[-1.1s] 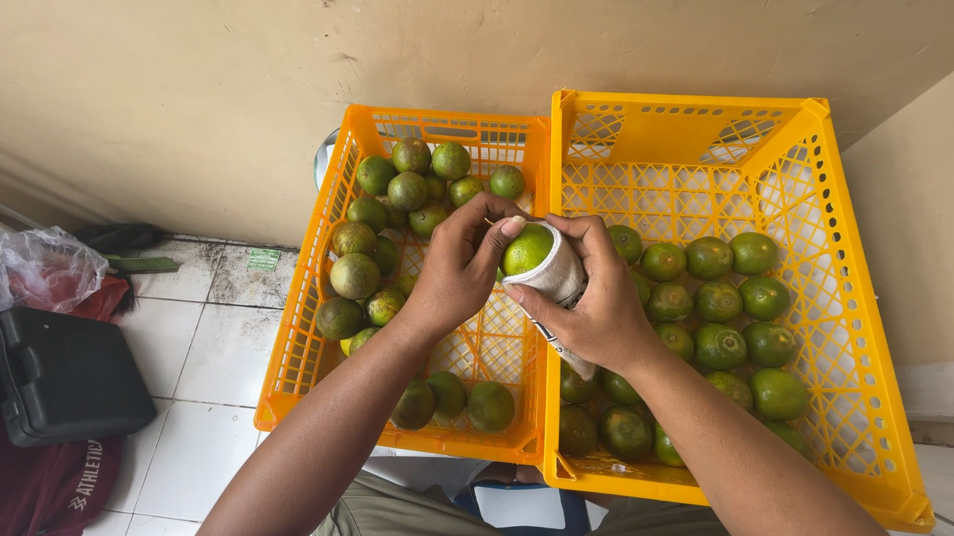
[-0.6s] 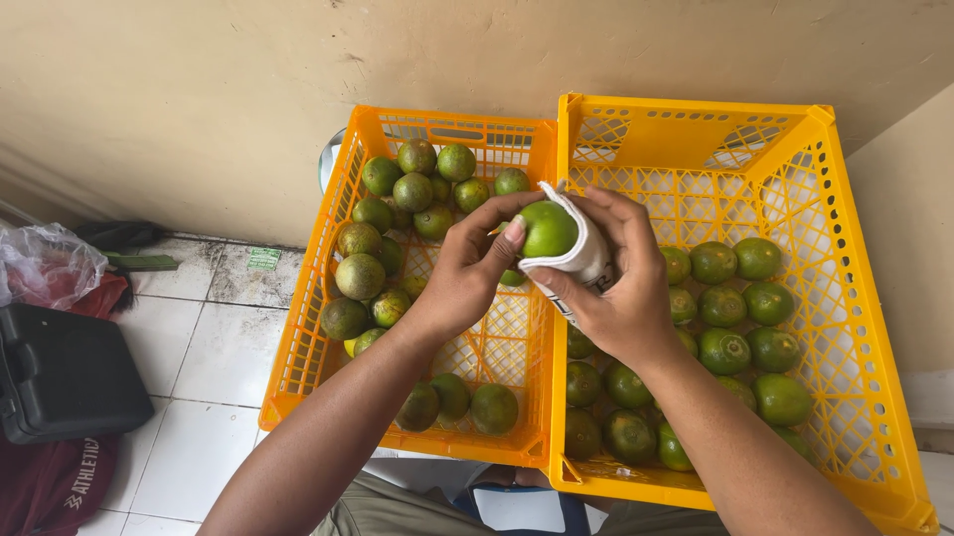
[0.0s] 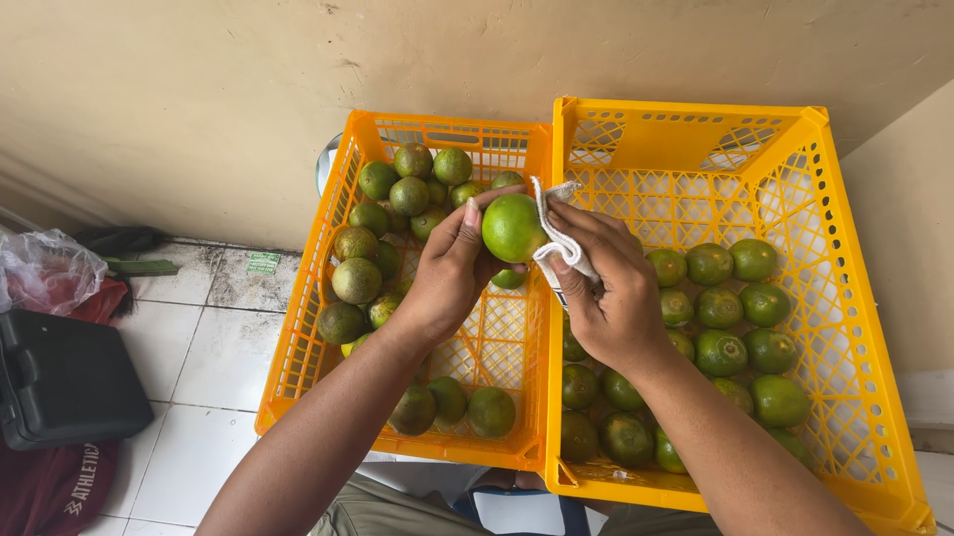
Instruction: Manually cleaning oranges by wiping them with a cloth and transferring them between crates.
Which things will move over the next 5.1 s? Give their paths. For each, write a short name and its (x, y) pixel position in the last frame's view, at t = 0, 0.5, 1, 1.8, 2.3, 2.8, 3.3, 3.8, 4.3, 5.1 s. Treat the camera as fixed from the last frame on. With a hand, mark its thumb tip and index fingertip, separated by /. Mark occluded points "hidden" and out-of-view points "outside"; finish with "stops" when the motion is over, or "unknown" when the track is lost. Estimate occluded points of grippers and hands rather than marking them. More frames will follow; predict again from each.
green orange: (514, 228) (516, 230) (531, 233) (548, 236) (534, 256) (555, 234) (542, 233) (540, 244) (516, 256) (511, 262)
white printed cloth: (563, 249) (568, 246) (559, 255) (578, 267) (570, 286) (589, 264) (579, 264) (577, 273) (550, 288) (545, 288)
left hand: (472, 206)/(518, 184) (475, 208)/(521, 189) (507, 218)/(525, 202) (547, 253)/(542, 214) (540, 266)/(538, 217) (531, 242)/(538, 206) (523, 235)/(536, 200) (515, 230)/(544, 198) (486, 212)/(529, 216) (487, 208)/(509, 235)
right hand: (554, 252)/(545, 214) (566, 249)/(548, 214) (530, 275)/(564, 190) (549, 275)/(568, 193) (535, 298)/(540, 219) (546, 275)/(583, 207) (540, 265)/(567, 201) (541, 280)/(557, 209) (507, 308)/(537, 212) (506, 307)/(542, 250)

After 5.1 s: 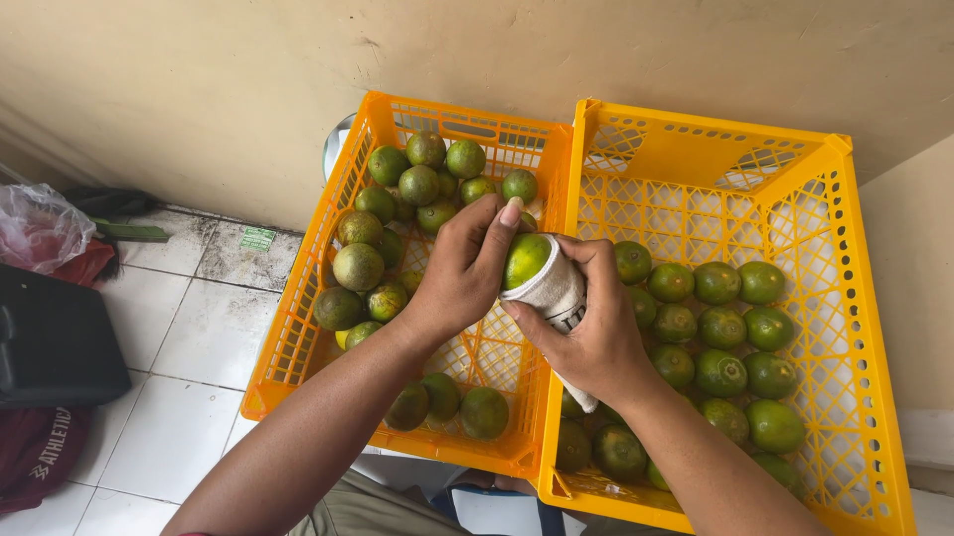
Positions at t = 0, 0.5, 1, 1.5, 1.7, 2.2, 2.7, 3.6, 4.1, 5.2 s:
green orange: (526, 264) (520, 278) (571, 237) (537, 267) (542, 260) (553, 248) (561, 247) (560, 251) (556, 267) (549, 264)
white printed cloth: (559, 293) (557, 306) (600, 278) (570, 293) (575, 286) (587, 279) (594, 282) (586, 292) (576, 301) (572, 299)
left hand: (508, 205)/(526, 235) (524, 207)/(534, 248) (553, 242)/(553, 214) (538, 227)/(558, 242) (536, 219)/(537, 218) (546, 247)/(561, 208) (539, 233)/(549, 198) (535, 230)/(559, 207) (552, 247)/(586, 241) (547, 225)/(569, 232)
right hand: (517, 309)/(559, 254) (513, 327)/(552, 264) (555, 282)/(606, 233) (533, 313)/(570, 247) (534, 304)/(578, 243) (542, 286)/(589, 237) (538, 292)/(594, 233) (542, 297)/(586, 245) (535, 307)/(571, 256) (531, 301)/(569, 254)

